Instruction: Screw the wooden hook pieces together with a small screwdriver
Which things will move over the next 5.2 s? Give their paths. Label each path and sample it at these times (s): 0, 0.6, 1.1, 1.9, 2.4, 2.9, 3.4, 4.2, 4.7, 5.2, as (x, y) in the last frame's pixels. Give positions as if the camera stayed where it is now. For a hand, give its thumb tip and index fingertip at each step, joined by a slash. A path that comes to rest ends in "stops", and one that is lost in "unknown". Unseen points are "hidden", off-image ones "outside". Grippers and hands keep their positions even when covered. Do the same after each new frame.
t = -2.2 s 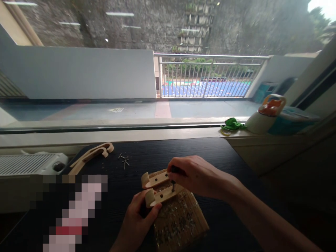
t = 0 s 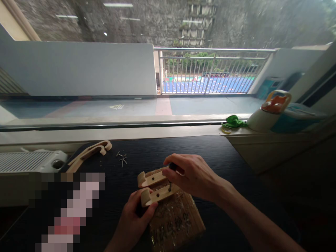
small black-handled screwdriver: (173, 170) (172, 173) (170, 179) (168, 179) (167, 180) (169, 180) (169, 184) (168, 182) (169, 189) (171, 174)
right hand: (165, 170)/(166, 169) (166, 169)/(169, 170) (163, 174)/(165, 177) (164, 174)/(167, 177) (165, 178)/(172, 181) (166, 168)/(174, 172) (165, 176)/(171, 179) (159, 166)/(166, 172) (160, 178)/(169, 179) (165, 171)/(171, 172)

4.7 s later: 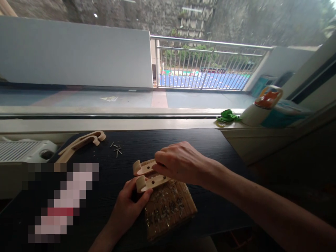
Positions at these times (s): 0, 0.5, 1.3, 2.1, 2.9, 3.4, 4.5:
small black-handled screwdriver: (164, 174) (166, 161) (168, 160) (167, 167) (165, 169) (163, 173) (162, 168)
right hand: (155, 163)/(164, 165) (160, 157)/(166, 159) (165, 161)/(166, 162) (167, 169)/(167, 170) (172, 169)/(172, 170) (167, 169)/(167, 172) (160, 161)/(166, 163)

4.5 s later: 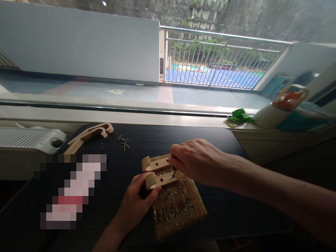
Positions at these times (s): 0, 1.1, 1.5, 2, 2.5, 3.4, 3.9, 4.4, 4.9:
right hand: (173, 159)/(179, 162) (179, 166)/(182, 167) (177, 165)/(180, 170) (179, 164)/(184, 167) (176, 158)/(181, 162) (172, 157)/(178, 160) (176, 165)/(183, 170) (175, 160)/(176, 159) (171, 160)/(176, 162)

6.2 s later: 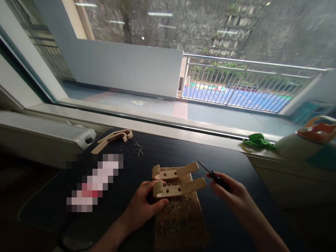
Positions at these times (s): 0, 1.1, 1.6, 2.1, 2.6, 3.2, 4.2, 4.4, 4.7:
small black-handled screwdriver: (214, 176) (203, 187) (188, 177) (185, 175) (179, 186) (182, 181) stops
right hand: (210, 181)/(206, 175) (204, 190)/(202, 186) (188, 172)/(188, 174) (185, 171)/(185, 173) (175, 177)/(181, 178) (180, 174)/(182, 177) (179, 166)/(184, 173) (180, 168)/(186, 172) (185, 176)/(189, 182)

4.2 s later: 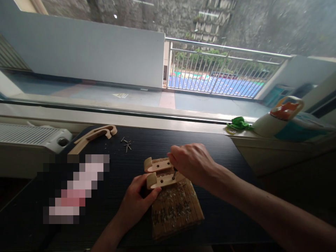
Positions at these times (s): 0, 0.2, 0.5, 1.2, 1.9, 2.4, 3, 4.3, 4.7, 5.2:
small black-handled screwdriver: (175, 169) (174, 170) (175, 170) (177, 167) (177, 168) (174, 165) (179, 164) (182, 163) (178, 168) (176, 168)
right hand: (170, 156)/(176, 162) (171, 158)/(178, 161) (177, 165)/(182, 170) (176, 166)/(180, 167) (175, 166)/(181, 170) (169, 159)/(178, 162) (175, 160)/(183, 163) (184, 161)/(191, 168) (179, 165)/(185, 172) (182, 167)/(180, 172)

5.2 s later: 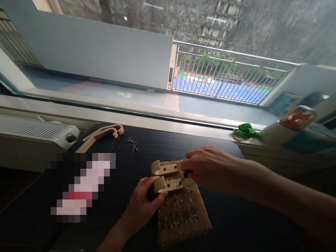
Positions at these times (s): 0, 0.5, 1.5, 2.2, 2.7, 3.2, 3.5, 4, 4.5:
small black-handled screwdriver: (186, 174) (182, 180) (182, 182) (183, 181) (184, 180) (181, 180) (181, 180) hidden hidden
right hand: (192, 173)/(190, 178) (190, 177)/(192, 184) (184, 178)/(185, 182) (191, 180)/(193, 186) (196, 181)/(193, 182) (188, 174)/(191, 178) (191, 179)/(186, 178) unknown

